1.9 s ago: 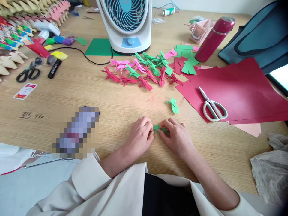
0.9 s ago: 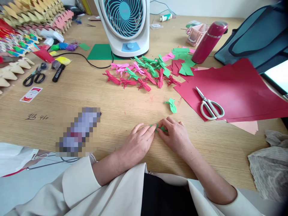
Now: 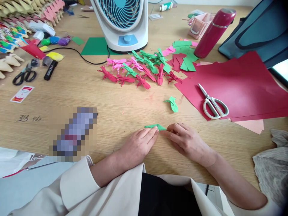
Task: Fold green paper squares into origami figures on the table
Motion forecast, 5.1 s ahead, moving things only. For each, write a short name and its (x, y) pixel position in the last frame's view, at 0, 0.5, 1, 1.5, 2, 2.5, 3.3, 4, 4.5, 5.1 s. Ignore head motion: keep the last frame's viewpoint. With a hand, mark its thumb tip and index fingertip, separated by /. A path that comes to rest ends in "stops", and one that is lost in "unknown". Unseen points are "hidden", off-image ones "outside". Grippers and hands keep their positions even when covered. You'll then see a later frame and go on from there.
green origami paper piece: (158, 127) (158, 127) (158, 127) (158, 127) (158, 127) (159, 126) (160, 123) (164, 127) (160, 129) (156, 129)
left hand: (151, 141)/(159, 132) (151, 142)/(160, 132) (152, 141)/(161, 132) (152, 142)/(162, 132) (153, 142)/(161, 132) (147, 138)/(160, 132) (161, 125)/(153, 129) (164, 124)/(161, 127) (160, 125)/(161, 127) (154, 122)/(158, 126)
right hand: (170, 138)/(161, 133) (177, 138)/(167, 134) (176, 139)/(165, 135) (179, 139)/(170, 135) (177, 136)/(173, 135) (164, 130)/(165, 127) (161, 128)/(166, 125) (167, 119)/(169, 125) (162, 132)/(161, 127) (161, 133)/(159, 134)

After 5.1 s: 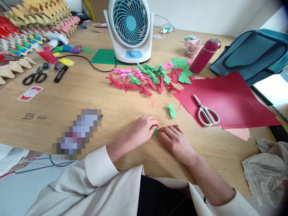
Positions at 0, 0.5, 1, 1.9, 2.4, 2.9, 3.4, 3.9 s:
left hand: (155, 126)/(158, 130) (153, 138)/(156, 135) (154, 136)/(153, 137) (150, 133)/(149, 137) (148, 134)/(148, 137) (147, 133)/(148, 137) (149, 133)/(148, 136) (146, 133)/(145, 135)

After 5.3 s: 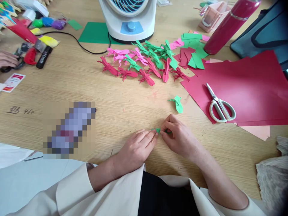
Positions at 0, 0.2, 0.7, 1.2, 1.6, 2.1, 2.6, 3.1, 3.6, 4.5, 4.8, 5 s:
green origami paper piece: (158, 130) (159, 130) (160, 131) (161, 131) (161, 131) (163, 131) (163, 131) (164, 132) (166, 133) (169, 133) (173, 132) (174, 132)
left hand: (152, 144)/(159, 135) (152, 145)/(159, 135) (152, 145)/(160, 134) (152, 144)/(161, 134) (152, 144)/(160, 134) (152, 144)/(161, 134) (151, 144)/(161, 133) (155, 140)/(160, 134) (160, 133)/(161, 131) (167, 135)/(168, 134) (167, 134)/(166, 136) (169, 133)/(166, 137)
right hand: (164, 132)/(163, 135) (164, 132)/(163, 135) (168, 131)/(167, 134) (171, 131)/(167, 134) (175, 143)/(163, 139) (177, 143)/(166, 140) (175, 143)/(165, 139) (178, 139)/(170, 136) (182, 135)/(173, 133) (174, 134)/(173, 137) stops

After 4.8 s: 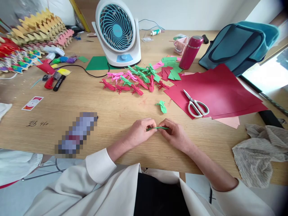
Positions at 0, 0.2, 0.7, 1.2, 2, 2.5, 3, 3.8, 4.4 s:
left hand: (155, 130)/(154, 132) (156, 129)/(153, 132) (158, 129)/(155, 131) (155, 129)/(155, 131) (151, 126)/(151, 128) (152, 127)/(154, 127) (148, 129)/(152, 130) (152, 134)/(153, 135) (154, 132)/(151, 135)
right hand: (161, 130)/(159, 131) (160, 130)/(160, 131) (161, 129)/(162, 132) (161, 131)/(161, 133) (163, 127)/(164, 136) (162, 132)/(159, 132) (158, 133)/(157, 133) (159, 132)/(160, 135) (162, 133)/(163, 135)

